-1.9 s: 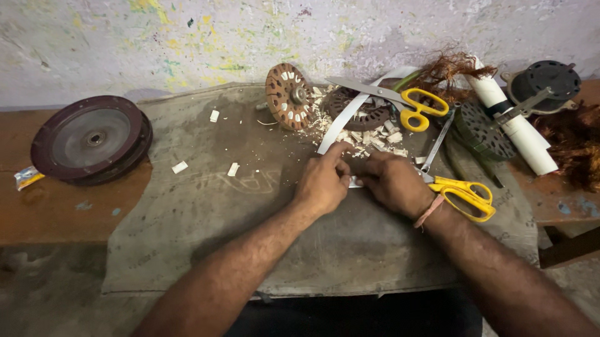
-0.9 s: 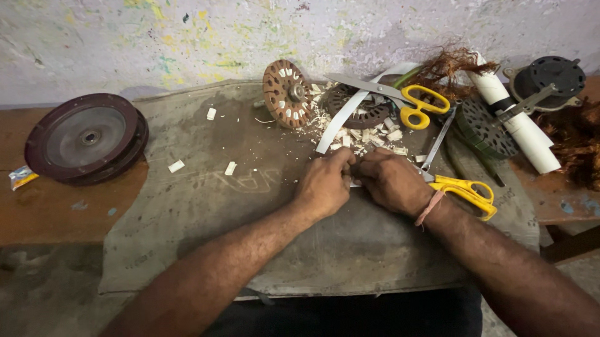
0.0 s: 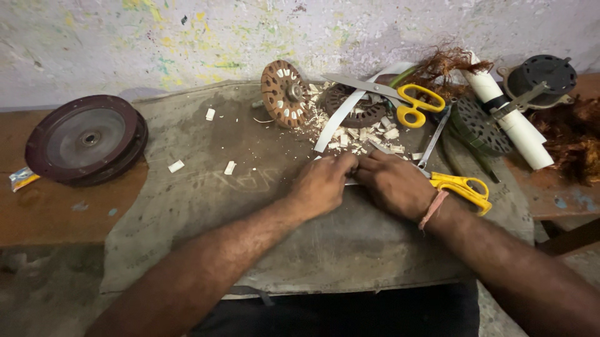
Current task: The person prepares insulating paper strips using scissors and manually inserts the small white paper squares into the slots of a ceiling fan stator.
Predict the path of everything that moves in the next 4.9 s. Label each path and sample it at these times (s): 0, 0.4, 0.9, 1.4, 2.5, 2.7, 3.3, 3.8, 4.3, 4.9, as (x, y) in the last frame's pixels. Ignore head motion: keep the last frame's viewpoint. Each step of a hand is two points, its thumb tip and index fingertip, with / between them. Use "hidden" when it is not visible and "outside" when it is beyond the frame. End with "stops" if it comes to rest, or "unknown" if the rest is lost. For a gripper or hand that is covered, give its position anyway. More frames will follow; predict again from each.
yellow-handled scissors: (427, 178) (431, 176) (438, 167) (441, 183) (431, 190) (432, 188) (425, 187) (429, 195) (438, 201) (434, 191)
small white paper square: (352, 182) (354, 180) (356, 181) (356, 177) (357, 175) (354, 172) (354, 176) (352, 172) (354, 176) (326, 115)
left hand: (341, 176)/(349, 165) (339, 179)/(346, 173) (349, 183)/(346, 171) (356, 185)/(347, 150) (356, 181)/(346, 149) (357, 176)/(345, 143) (342, 189)/(349, 145) (339, 187)/(345, 157) (343, 186)/(345, 162) (349, 158)/(349, 137)
right hand: (371, 187)/(356, 177) (380, 186)/(367, 177) (409, 165)/(403, 147) (383, 177)/(371, 165) (374, 168)/(375, 160) (383, 178)/(375, 165) (376, 186)/(358, 172) (377, 197)/(359, 179) (381, 204)/(362, 186) (365, 171)/(365, 159)

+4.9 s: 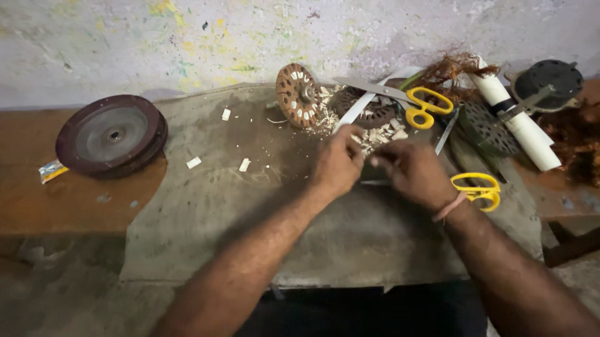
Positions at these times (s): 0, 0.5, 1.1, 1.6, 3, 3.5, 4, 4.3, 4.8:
brown slotted fan stator: (299, 95) (299, 95) (299, 95) (299, 95) (289, 88) (287, 90) (288, 86) (290, 88) (295, 88)
small white paper square: (340, 110) (315, 51) (297, 77) (298, 81) (284, 86) (281, 85) (280, 88) (284, 87) (291, 85)
left hand: (361, 152)/(361, 132) (302, 63)/(296, 29) (292, 72)/(293, 72) (289, 79)/(289, 75) (271, 80)/(266, 82) (270, 85)/(266, 83) (271, 85)/(267, 82) (276, 88)/(272, 82) (285, 87)/(281, 80)
right hand: (378, 164)/(377, 153) (321, 54)/(324, 44) (306, 73)/(309, 71) (299, 85)/(293, 69) (287, 94)/(290, 82) (285, 90)/(287, 80) (285, 86)/(285, 83) (285, 85)/(288, 84) (294, 92)/(297, 85)

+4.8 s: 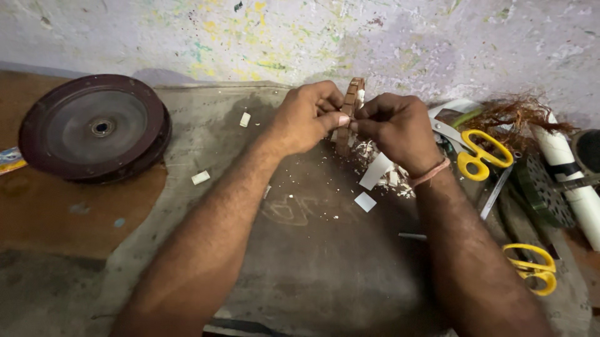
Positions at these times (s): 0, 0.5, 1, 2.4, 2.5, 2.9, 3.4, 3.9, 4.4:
brown slotted fan stator: (350, 116) (357, 115) (360, 115) stops
small white paper square: (353, 116) (363, 116) (365, 117) (365, 118) (365, 118) (365, 120) (365, 115) (366, 116) hidden
left hand: (345, 117)/(340, 108) (352, 117)/(349, 108) (353, 116)/(354, 107) (355, 116)/(356, 105) (354, 117)/(355, 106) (355, 117)/(357, 106) (352, 113)/(352, 109) (354, 113)/(354, 106) (347, 111)/(350, 96)
right hand: (356, 126)/(360, 118) (361, 127)/(370, 117) (364, 126)/(377, 116) (366, 124)/(374, 117) (366, 123)/(373, 117) (365, 122)/(374, 117) (366, 127)/(375, 115) (369, 121)/(375, 114) (377, 114)/(381, 111)

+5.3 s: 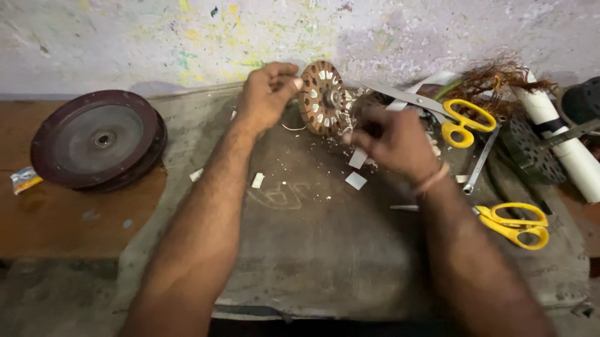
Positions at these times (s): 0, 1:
brown slotted fan stator: (323, 97) (336, 112)
left hand: (297, 83)/(295, 71) (305, 86)/(307, 78)
right hand: (349, 139)/(361, 130) (362, 190)/(378, 175)

